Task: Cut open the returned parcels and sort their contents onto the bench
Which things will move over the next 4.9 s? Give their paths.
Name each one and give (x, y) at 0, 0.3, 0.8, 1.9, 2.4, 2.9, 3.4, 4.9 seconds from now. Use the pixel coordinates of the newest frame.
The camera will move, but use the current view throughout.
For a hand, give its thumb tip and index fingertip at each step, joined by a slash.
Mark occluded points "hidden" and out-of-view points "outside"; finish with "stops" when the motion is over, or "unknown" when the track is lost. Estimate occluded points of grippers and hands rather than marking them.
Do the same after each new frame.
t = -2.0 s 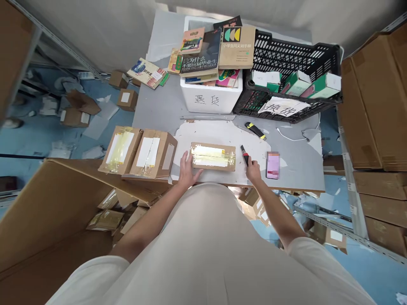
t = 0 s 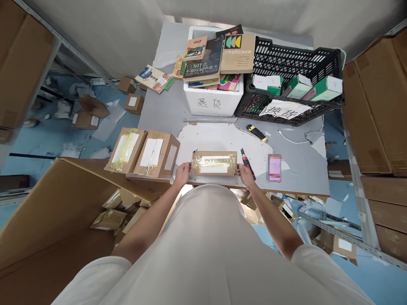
red and black utility knife: (248, 164) (248, 164) (248, 164) (248, 164) (249, 160) (220, 160) (238, 162) (245, 166)
left hand: (189, 163)/(193, 166) (194, 175)/(195, 168) (191, 162)/(194, 164) (197, 167)/(193, 161) (202, 172)/(198, 161) (206, 173)/(213, 169) (205, 173)/(212, 170) (216, 170)/(212, 146)

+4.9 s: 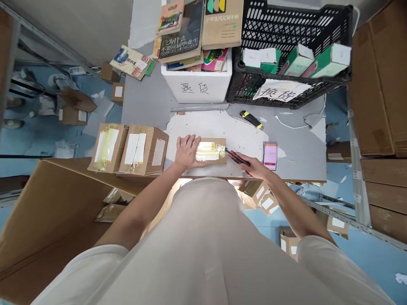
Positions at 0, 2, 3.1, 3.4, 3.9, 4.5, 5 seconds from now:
red and black utility knife: (237, 158) hidden (234, 140) (239, 153) (236, 153) (240, 165) (230, 151)
left hand: (207, 163)/(201, 138) (194, 158)/(195, 147) (186, 154)/(179, 141) (206, 160)/(200, 134) (206, 161)/(200, 135) (208, 161)/(200, 134) (186, 158)/(185, 153)

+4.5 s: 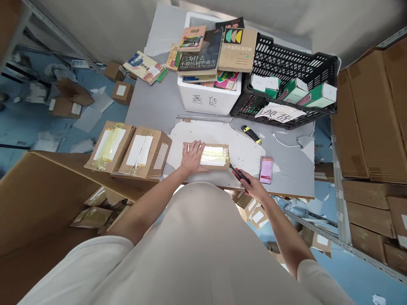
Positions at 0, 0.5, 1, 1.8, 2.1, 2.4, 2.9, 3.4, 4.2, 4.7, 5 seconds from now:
small taped cardboard box: (206, 156) (206, 153) (207, 159) (209, 154) (210, 149) (210, 148) (210, 150) (210, 150) (209, 151) (210, 150) (214, 152)
red and black utility knife: (240, 175) (233, 161) (235, 164) (237, 144) (207, 149) (208, 146) (243, 156) (244, 158) (234, 160) (240, 177) (226, 168)
left hand: (210, 169)/(205, 142) (189, 164)/(187, 159) (183, 166)/(186, 159) (199, 165)/(198, 154) (196, 160)/(204, 156) (197, 160)/(204, 156) (197, 160)/(203, 156) (207, 164)/(208, 139) (212, 164)/(206, 139) (214, 163)/(206, 138) (208, 159)/(199, 146)
right hand: (242, 182)/(240, 172) (226, 169)/(229, 165) (228, 171)/(231, 167) (232, 149)/(235, 151) (217, 154)/(207, 145) (215, 152)/(201, 147) (253, 161)/(236, 155) (247, 167)/(248, 154) (243, 179)/(239, 159) (242, 188)/(243, 172) (225, 170)/(224, 167)

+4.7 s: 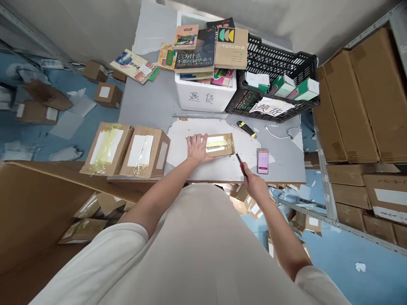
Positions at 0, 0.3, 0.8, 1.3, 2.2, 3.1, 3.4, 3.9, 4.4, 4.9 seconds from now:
small taped cardboard box: (212, 146) (215, 147) (214, 151) (213, 150) (206, 152) stops
red and black utility knife: (242, 168) (230, 161) (240, 167) (244, 155) (237, 157) (241, 163) (245, 160) (235, 160) (240, 167) (240, 167)
left hand: (216, 158)/(207, 134) (211, 154)/(201, 142) (208, 143)/(203, 132) (195, 149)/(187, 147) (207, 166)/(198, 142) (208, 164)/(199, 142) (205, 163)/(200, 142) (198, 166)/(206, 159) stops
right hand: (246, 178)/(245, 163) (228, 163)/(226, 160) (236, 169)/(234, 168) (240, 155)/(237, 154) (238, 166)/(238, 153) (246, 170)/(242, 158) (246, 167)/(248, 159) (234, 159)/(240, 149) (216, 152)/(216, 140) (217, 147)/(217, 136)

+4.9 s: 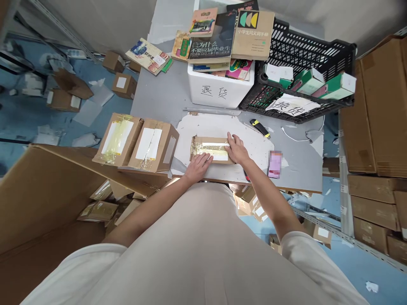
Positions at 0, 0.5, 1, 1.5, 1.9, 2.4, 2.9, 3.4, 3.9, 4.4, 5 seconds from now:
left hand: (206, 166)/(213, 158) (205, 165)/(213, 158) (208, 167)/(213, 156) (196, 166)/(202, 135) (198, 164)/(202, 132) (195, 161)/(200, 133) (197, 162)/(202, 134) (194, 151)/(204, 133) (235, 150)/(238, 152) (233, 154)/(232, 151) (234, 153)/(230, 150)
right hand: (226, 146)/(228, 134) (224, 150)/(223, 140) (230, 130)/(227, 126) (222, 161)/(221, 151) (222, 162)/(223, 148) (226, 167)/(221, 168) (225, 169)/(223, 163) (228, 168)/(225, 156) (229, 167)/(225, 157) (231, 166)/(224, 165) (229, 168)/(225, 174)

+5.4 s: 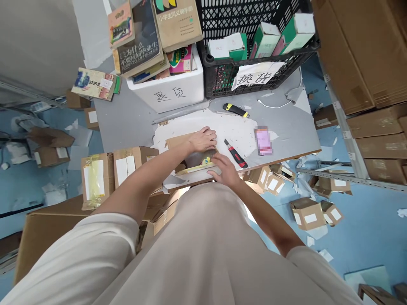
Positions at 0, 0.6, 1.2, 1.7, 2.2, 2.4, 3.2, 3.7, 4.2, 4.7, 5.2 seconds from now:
small taped cardboard box: (193, 156) (195, 158) (201, 165) (203, 167) (197, 163) (191, 152) (192, 157) (194, 155) (192, 154) (191, 153) (175, 145)
pink and yellow booklet in white wrap: (198, 159) (198, 159) (198, 159) (198, 159) (198, 159) (198, 159) (198, 159) (198, 159) (185, 158) (184, 157) (228, 130)
left hand: (215, 149)/(213, 147) (218, 152)/(213, 149) (214, 146)/(209, 143) (190, 164)/(178, 138) (178, 162)/(161, 144) (168, 150)/(165, 142) (179, 175)/(165, 150) (185, 176)/(165, 148) (184, 175)/(166, 148) (182, 169)/(165, 146) (195, 160)/(177, 142)
right hand: (210, 167)/(211, 163) (218, 162)/(222, 166) (229, 165)/(226, 175) (226, 171)/(224, 172) (212, 164)/(218, 151) (217, 155)/(218, 152) (227, 150)/(227, 147) (230, 149)/(229, 145) (183, 159)/(178, 159) (184, 149)/(183, 152) (235, 139)/(238, 125)

